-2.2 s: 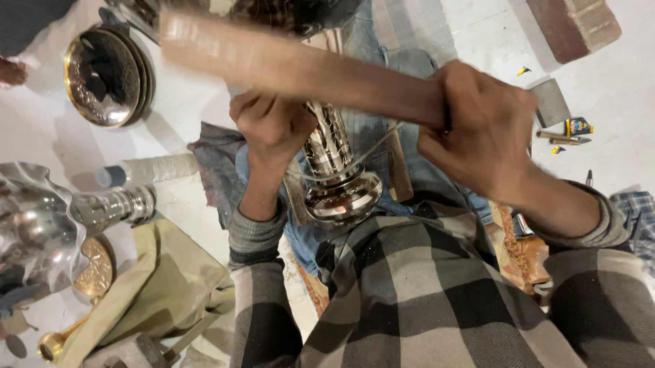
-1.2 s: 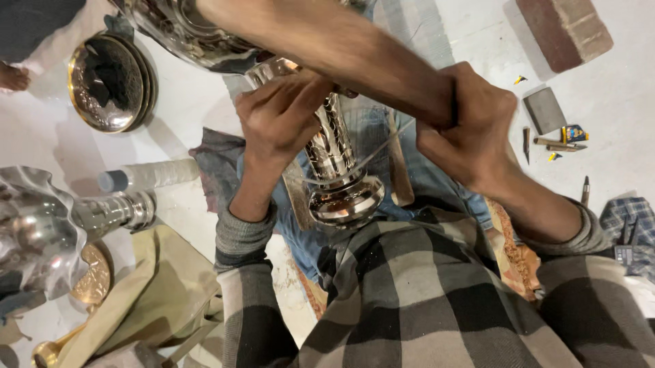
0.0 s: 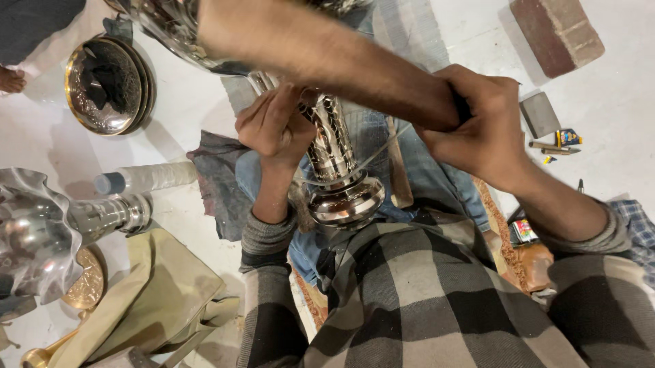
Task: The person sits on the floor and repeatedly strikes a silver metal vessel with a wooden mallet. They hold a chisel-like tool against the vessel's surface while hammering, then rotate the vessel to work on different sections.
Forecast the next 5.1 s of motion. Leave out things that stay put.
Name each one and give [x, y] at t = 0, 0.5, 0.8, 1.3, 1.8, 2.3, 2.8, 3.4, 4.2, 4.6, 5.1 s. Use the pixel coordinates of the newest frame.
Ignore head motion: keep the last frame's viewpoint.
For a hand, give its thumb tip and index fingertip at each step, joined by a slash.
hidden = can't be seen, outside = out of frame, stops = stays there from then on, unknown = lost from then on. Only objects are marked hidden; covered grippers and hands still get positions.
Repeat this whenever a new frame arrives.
flat wooden mallet: [338, 61] [284, 110] [302, 83] [295, 87] [316, 80] [335, 77] [356, 71] [339, 71] [411, 60] [285, 78] [288, 91]
left hand: [286, 92]/[293, 82] [311, 98]/[301, 88] [312, 100]/[303, 86] [304, 98]/[303, 83] [301, 101]/[312, 87] [308, 99]/[311, 96] [301, 100]/[318, 88] [310, 85]/[315, 79] [299, 83]/[298, 71] [302, 95]/[305, 94] [320, 92]/[311, 86]
right hand: [426, 121]/[432, 97] [414, 103]/[416, 79] [440, 94]/[439, 74] [428, 95]/[433, 77] [427, 109]/[430, 69] [446, 108]/[451, 83] [432, 112]/[448, 85] [443, 112]/[461, 76] [434, 134]/[451, 115] [443, 125]/[441, 80] [446, 108]/[437, 61]

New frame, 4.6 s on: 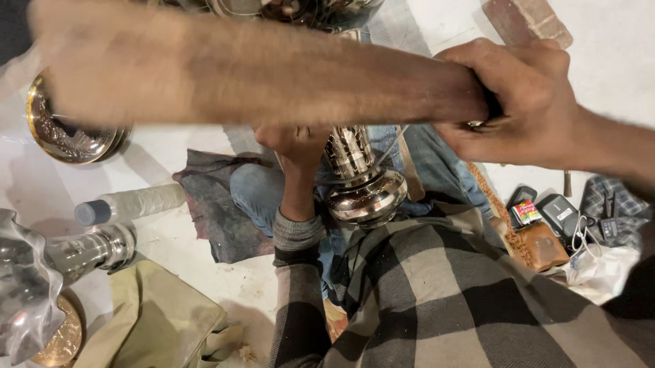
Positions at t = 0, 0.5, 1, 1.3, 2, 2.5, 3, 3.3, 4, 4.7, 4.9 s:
flat wooden mallet: [292, 80] [296, 93] [296, 76] [310, 68] [323, 81] [331, 81] [319, 48] [330, 78] [310, 85] [305, 88] [316, 90]
left hand: [302, 100]/[305, 98] [318, 96]/[308, 90] [303, 99]/[310, 91] [303, 99]/[313, 91] [310, 98]/[314, 84] [307, 95]/[318, 96] [304, 96]/[321, 81] [305, 96]/[299, 81] [309, 101]/[313, 103] [312, 99]/[311, 91] [315, 93]/[319, 90]
right hand: [450, 113]/[447, 70] [451, 98]/[443, 52] [459, 86]/[453, 45] [455, 80]/[451, 42] [438, 75]/[433, 33] [449, 72]/[452, 38] [458, 82]/[461, 44] [458, 90]/[442, 53] [445, 82]/[440, 42] [442, 80]/[430, 33] [450, 84]/[436, 36]

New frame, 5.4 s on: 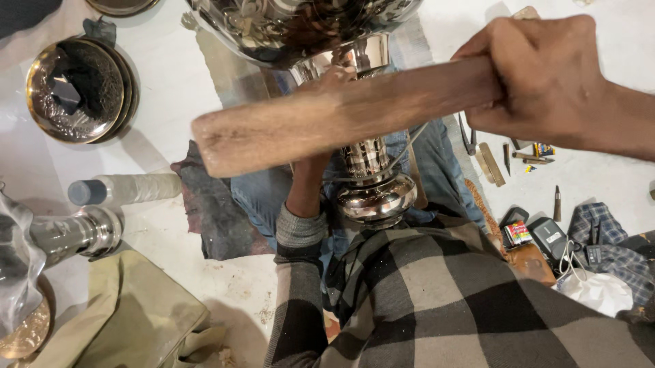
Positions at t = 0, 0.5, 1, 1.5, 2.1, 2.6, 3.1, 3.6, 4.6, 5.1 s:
flat wooden mallet: [358, 110] [371, 100] [391, 49] [581, 73] [437, 47] [319, 94] [326, 72] [332, 80] [354, 59] [353, 90]
steel engraving chisel: hidden hidden hidden [369, 86] [326, 89] hidden hidden hidden hidden hidden
left hand: [332, 99]/[340, 96] [329, 90]/[340, 83] [325, 81]/[335, 67] [345, 89]/[351, 79] [314, 86]/[317, 78] [327, 96]/[325, 93] [321, 93]/[326, 106] [325, 95]/[328, 91] [326, 85]/[332, 76] [333, 87]/[333, 80]
right hand: [474, 85]/[471, 55] [483, 92]/[487, 56] [455, 108]/[466, 91] [477, 112]/[489, 110] [454, 119]/[488, 115] [463, 98]/[457, 54] [456, 72]/[449, 24] [460, 83]/[460, 39] [487, 59]/[498, 31] [476, 71]/[484, 40]

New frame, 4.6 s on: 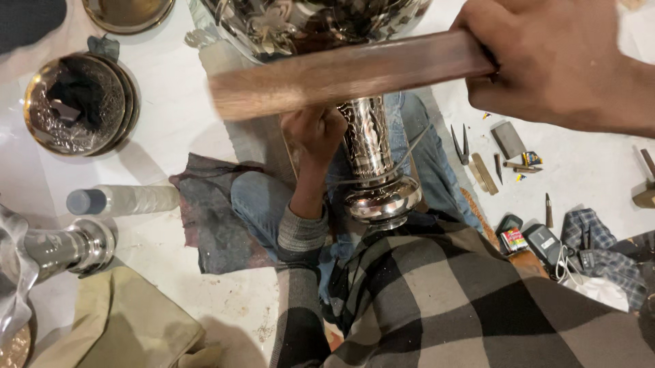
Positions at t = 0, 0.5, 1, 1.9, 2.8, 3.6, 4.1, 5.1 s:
flat wooden mallet: [358, 72] [358, 99] [319, 61] [322, 94] [341, 109] [340, 89] [346, 95] [314, 85]
left hand: [327, 98]/[333, 91] [334, 100]/[335, 93] [316, 100]/[324, 93] [326, 105]/[327, 120] [338, 104]/[325, 102] [328, 99]/[307, 94] [316, 113]/[319, 122] [318, 111]/[319, 134]
right hand: [478, 71]/[488, 46] [470, 82]/[477, 53] [450, 87]/[443, 48] [434, 93]/[430, 45] [452, 85]/[453, 52] [467, 98]/[472, 56] [440, 111]/[442, 78] [427, 69]/[414, 34]

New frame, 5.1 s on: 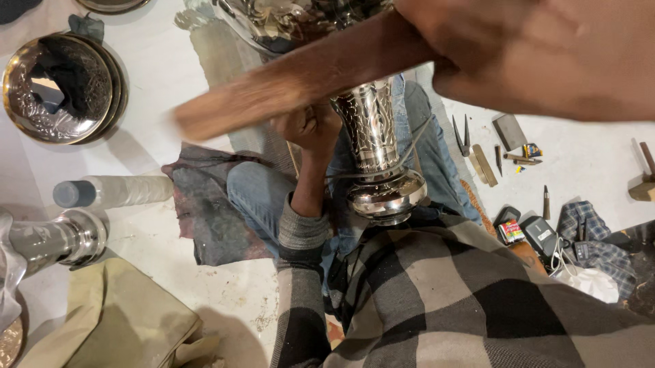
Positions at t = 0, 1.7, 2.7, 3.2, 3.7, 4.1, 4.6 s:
flat wooden mallet: [317, 72] [340, 74] [332, 111] [339, 62] [334, 72] [323, 74] [295, 98]
left hand: [318, 99]/[319, 124] [324, 93]/[327, 105] [336, 101]/[324, 99] [314, 92]/[315, 99] [314, 98]/[313, 122] [319, 96]/[320, 121] [321, 99]/[321, 120]
right hand: [438, 57]/[426, 17] [464, 58]/[463, 2] [459, 76]/[462, 36] [467, 65]/[451, 22] [447, 64]/[436, 29] [440, 64]/[427, 18] [428, 64]/[426, 14]

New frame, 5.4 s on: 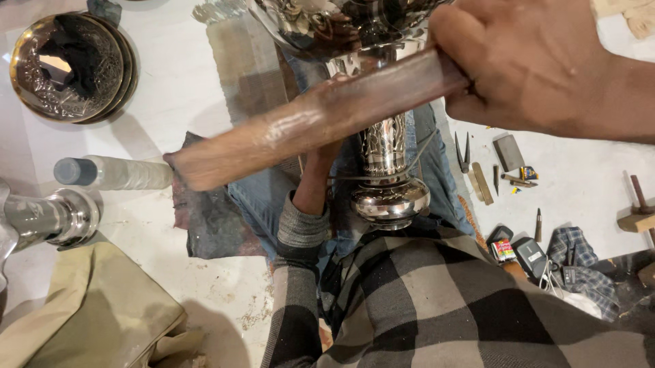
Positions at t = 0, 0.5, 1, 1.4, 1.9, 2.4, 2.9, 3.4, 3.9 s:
flat wooden mallet: [327, 114] [349, 103] [348, 99] [351, 81] [480, 159] [464, 219] stops
steel engraving chisel: hidden hidden hidden hidden [248, 189] [226, 209] [236, 213] [243, 210] [243, 209]
small metal punch: [523, 184] [523, 184] [523, 184] [523, 184] [523, 184] [523, 184] [523, 184] [460, 125] [408, 103]
left hand: [340, 97]/[340, 94] [349, 94]/[347, 87] [356, 90]/[353, 79] [335, 84]/[327, 96] [256, 176]/[239, 171] [220, 205]/[228, 205] [242, 204]/[242, 204] [255, 200]/[249, 203] [255, 200]/[248, 202]
right hand: [455, 73]/[467, 50] [461, 71]/[478, 41] [477, 82]/[469, 39] [473, 91]/[485, 55] [464, 199]/[477, 192] [461, 237]/[459, 241] [468, 180]/[476, 175] [458, 135]/[459, 126] [404, 107]/[403, 112]

